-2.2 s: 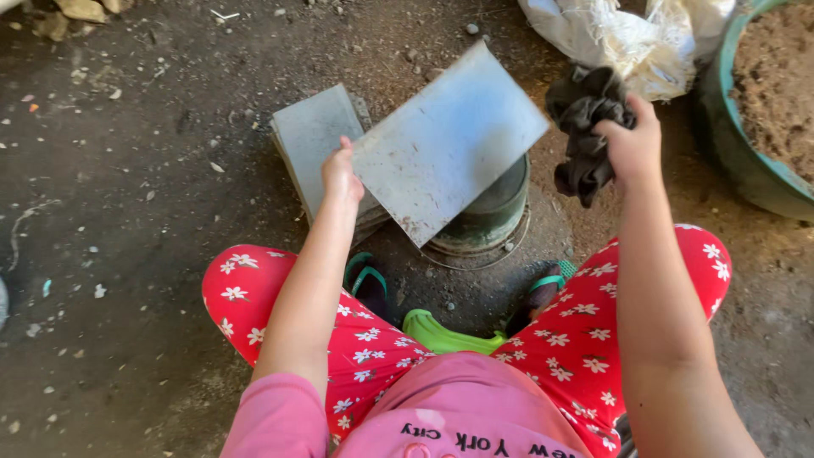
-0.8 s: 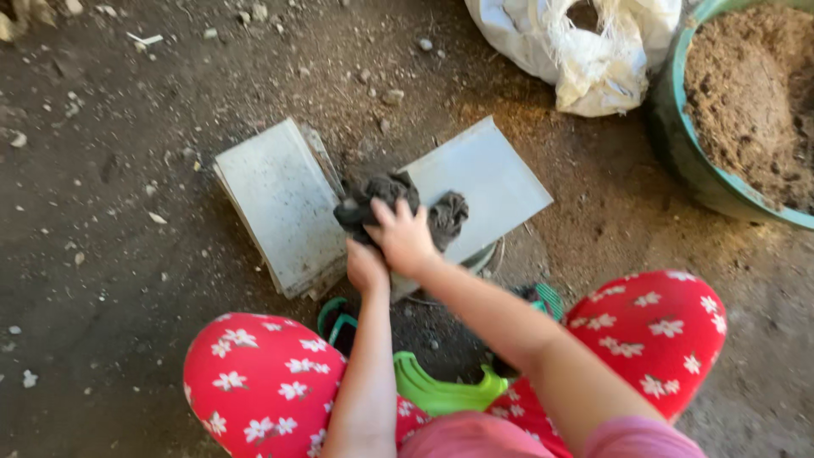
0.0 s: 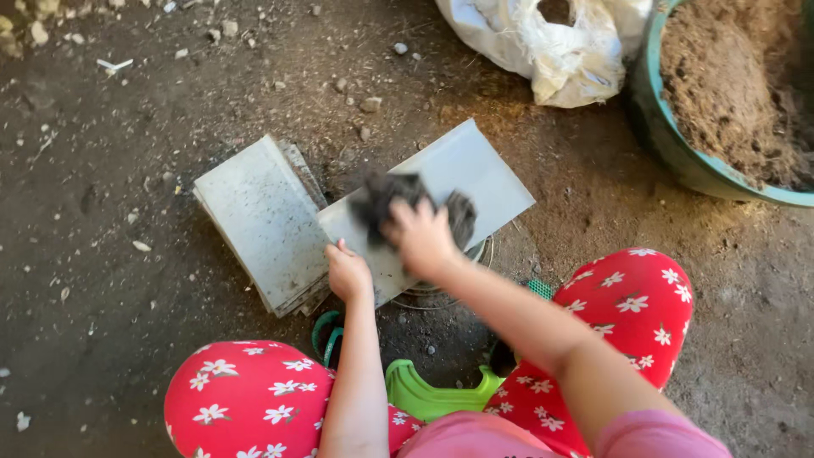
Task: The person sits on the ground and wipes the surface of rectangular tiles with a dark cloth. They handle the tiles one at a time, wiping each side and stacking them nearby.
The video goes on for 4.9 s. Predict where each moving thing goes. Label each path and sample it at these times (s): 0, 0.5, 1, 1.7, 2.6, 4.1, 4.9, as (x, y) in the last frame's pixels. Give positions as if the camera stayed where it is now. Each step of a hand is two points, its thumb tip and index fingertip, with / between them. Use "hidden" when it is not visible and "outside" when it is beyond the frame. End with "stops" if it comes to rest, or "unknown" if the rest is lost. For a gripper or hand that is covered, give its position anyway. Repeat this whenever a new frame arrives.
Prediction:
dark cloth: (407, 210) (585, 144) (566, 93) (621, 136) (390, 239) (531, 136) (556, 150)
gray rectangular tile: (430, 206) (421, 216) (435, 212) (428, 246) (434, 238) (422, 234) (421, 230)
left hand: (342, 240)/(340, 253) (348, 234)/(318, 228) (525, 75)/(559, 77) (444, 159)/(431, 155) (321, 251)/(326, 258) (324, 247)/(329, 254) (334, 233)/(339, 236)
right hand: (410, 250)/(391, 230) (591, 147)/(580, 115) (580, 151)/(565, 102) (626, 144)/(626, 104) (360, 268)/(346, 247) (522, 164)/(508, 123) (557, 130)/(555, 109)

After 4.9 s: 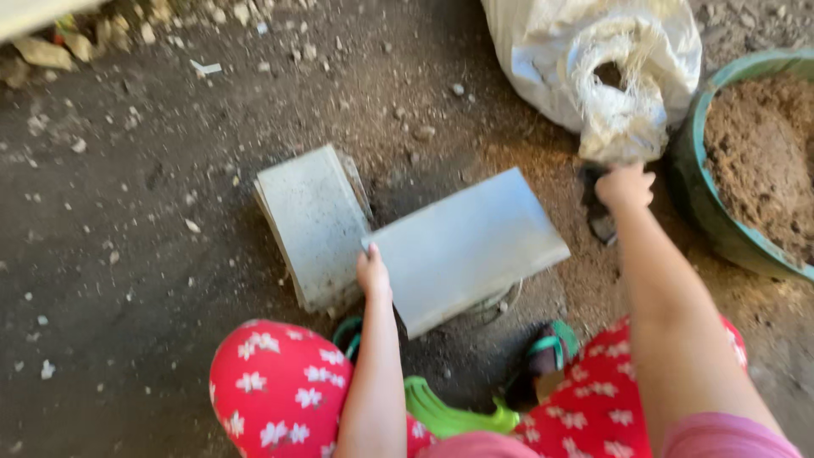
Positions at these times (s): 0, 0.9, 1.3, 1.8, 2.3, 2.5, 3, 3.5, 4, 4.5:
dark cloth: (598, 197) (647, 196) (548, 245) (577, 255) (592, 250) (599, 220) (417, 256) (560, 202) (414, 237) (517, 185)
gray rectangular tile: (463, 248) (498, 231) (475, 225) (524, 215) (467, 247) (460, 244) (469, 233) (453, 248) (466, 244) (449, 255)
left hand: (375, 241)/(378, 245) (396, 223)/(395, 220) (369, 226)/(376, 228) (411, 248)/(418, 247) (396, 311)/(417, 298) (368, 279)/(371, 267) (384, 264)/(379, 268) (378, 269)/(377, 278) (373, 257)/(372, 260) (379, 261)/(379, 265)
right hand: (602, 178)/(601, 159) (644, 194)/(640, 175) (561, 228)/(564, 204) (595, 245)/(600, 225) (618, 243)/(630, 216) (620, 221)/(631, 193) (396, 293)/(381, 267) (561, 225)/(556, 201) (410, 264)/(394, 242) (501, 198)/(492, 179)

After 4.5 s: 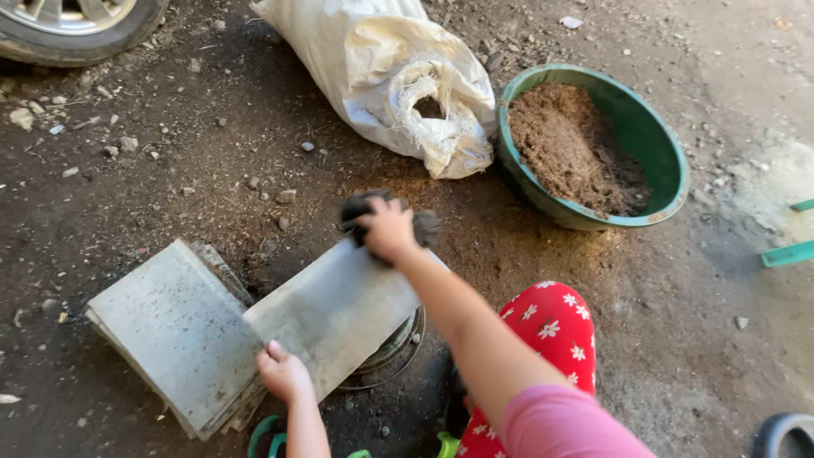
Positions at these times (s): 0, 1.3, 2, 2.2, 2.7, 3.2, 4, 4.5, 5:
dark cloth: (382, 223) (486, 213) (414, 256) (425, 245) (469, 222) (455, 205) (436, 216) (424, 234) (308, 297)
gray rectangular tile: (341, 309) (347, 294) (357, 259) (362, 261) (386, 267) (344, 274) (325, 244) (317, 300) (339, 300)
left hand: (271, 343)/(273, 346) (298, 355)/(298, 359) (374, 303)/(366, 296) (385, 286)/(381, 280) (386, 202)/(392, 180) (360, 227)/(329, 191) (290, 269)/(246, 287) (229, 354)/(232, 364) (252, 353)/(246, 368)
right hand: (371, 239)/(358, 224) (495, 222)/(491, 199) (432, 266)/(423, 217) (446, 251)/(442, 202) (467, 224)/(455, 202) (474, 210)/(465, 178) (452, 222)/(442, 192) (431, 230)/(416, 203) (301, 323)/(277, 311)

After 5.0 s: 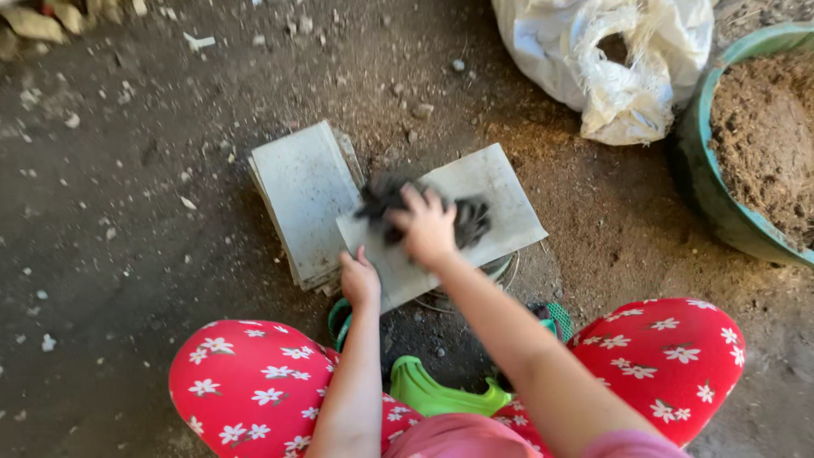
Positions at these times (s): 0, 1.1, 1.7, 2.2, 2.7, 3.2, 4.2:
dark cloth: (417, 212) (541, 204) (431, 136) (563, 194) (487, 210) (490, 227) (493, 198)
gray rectangular tile: (443, 226) (431, 222) (449, 183) (424, 184) (372, 110) (806, 199) (415, 193)
left hand: (358, 242)/(349, 253) (357, 232)/(348, 239) (357, 206)/(353, 196) (341, 205)/(339, 201) (326, 215)/(316, 210) (441, 212)/(445, 194) (334, 240)/(338, 235)
right hand: (406, 231)/(390, 213) (542, 223)/(545, 202) (444, 188)/(416, 154) (579, 171)/(591, 148) (466, 194)/(479, 158) (764, 273)/(786, 247) (483, 226)/(479, 207)

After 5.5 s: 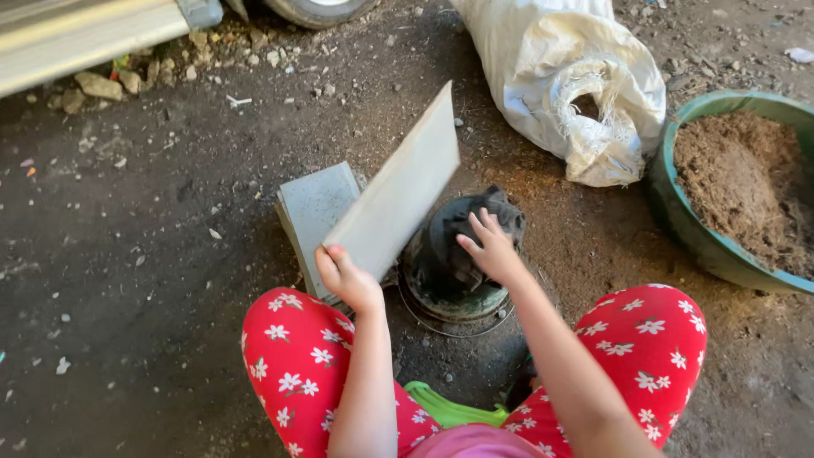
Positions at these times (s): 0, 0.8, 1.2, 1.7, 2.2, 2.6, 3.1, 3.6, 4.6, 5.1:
gray rectangular tile: (397, 188) outside outside outside outside hidden hidden hidden hidden hidden
gray rectangular tile: (318, 216) (318, 216) (318, 216) (318, 216) (318, 216) (318, 216) (318, 216) (328, 234) stops
left hand: (338, 245)/(346, 241) (430, 204)/(447, 184) (386, 239)/(392, 222) (398, 247)/(394, 232) (389, 242)/(377, 230) (358, 216)/(362, 227) (321, 295)/(309, 295) (326, 285)/(308, 291) (333, 276)/(341, 288) (397, 255)/(379, 233)
right hand: (451, 236)/(468, 206) outside outside outside outside (643, 317)/(654, 295) (458, 252)/(464, 228) stops

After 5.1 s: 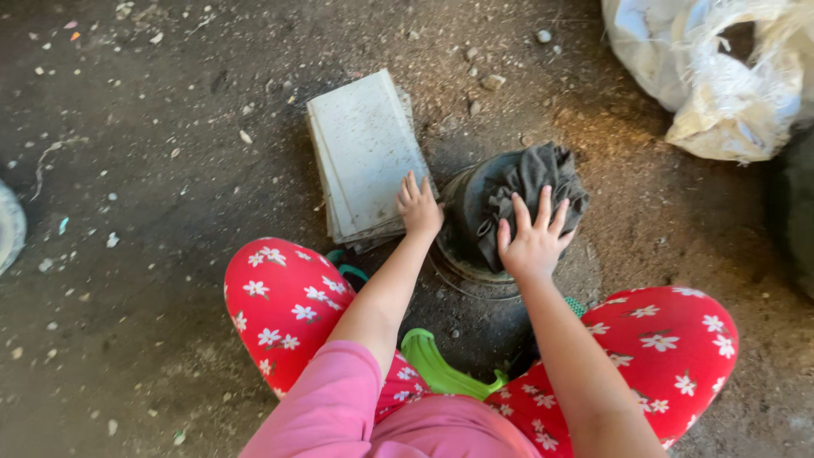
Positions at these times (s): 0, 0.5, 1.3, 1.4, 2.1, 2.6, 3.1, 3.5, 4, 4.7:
dark cloth: (534, 197) (534, 197) (534, 197) (534, 197) (641, 157) (456, 226) (648, 186) (462, 194) (657, 213) (689, 145)
gray rectangular tile: (369, 150) (365, 147) (408, 69) (393, 106) (482, 130) (517, 233) (501, 238) (510, 210) (491, 208) (511, 216)
left hand: (433, 198)/(417, 170) (425, 183)/(429, 155) (328, 45)/(337, 26) (334, 73)/(344, 57) (358, 123)/(365, 124) (404, 195)/(412, 199) (399, 197)/(406, 196) (403, 199)/(406, 200) (406, 192)/(400, 192) (603, 96)/(628, 131)
right hand: (502, 223)/(515, 196) (497, 223)/(511, 196) (496, 217)/(511, 191) (493, 218)/(512, 189) (655, 170)/(690, 113) (439, 258)/(419, 234) (626, 194)/(624, 173) (471, 226)/(449, 194) (649, 213)/(647, 192) (660, 180)/(660, 134)

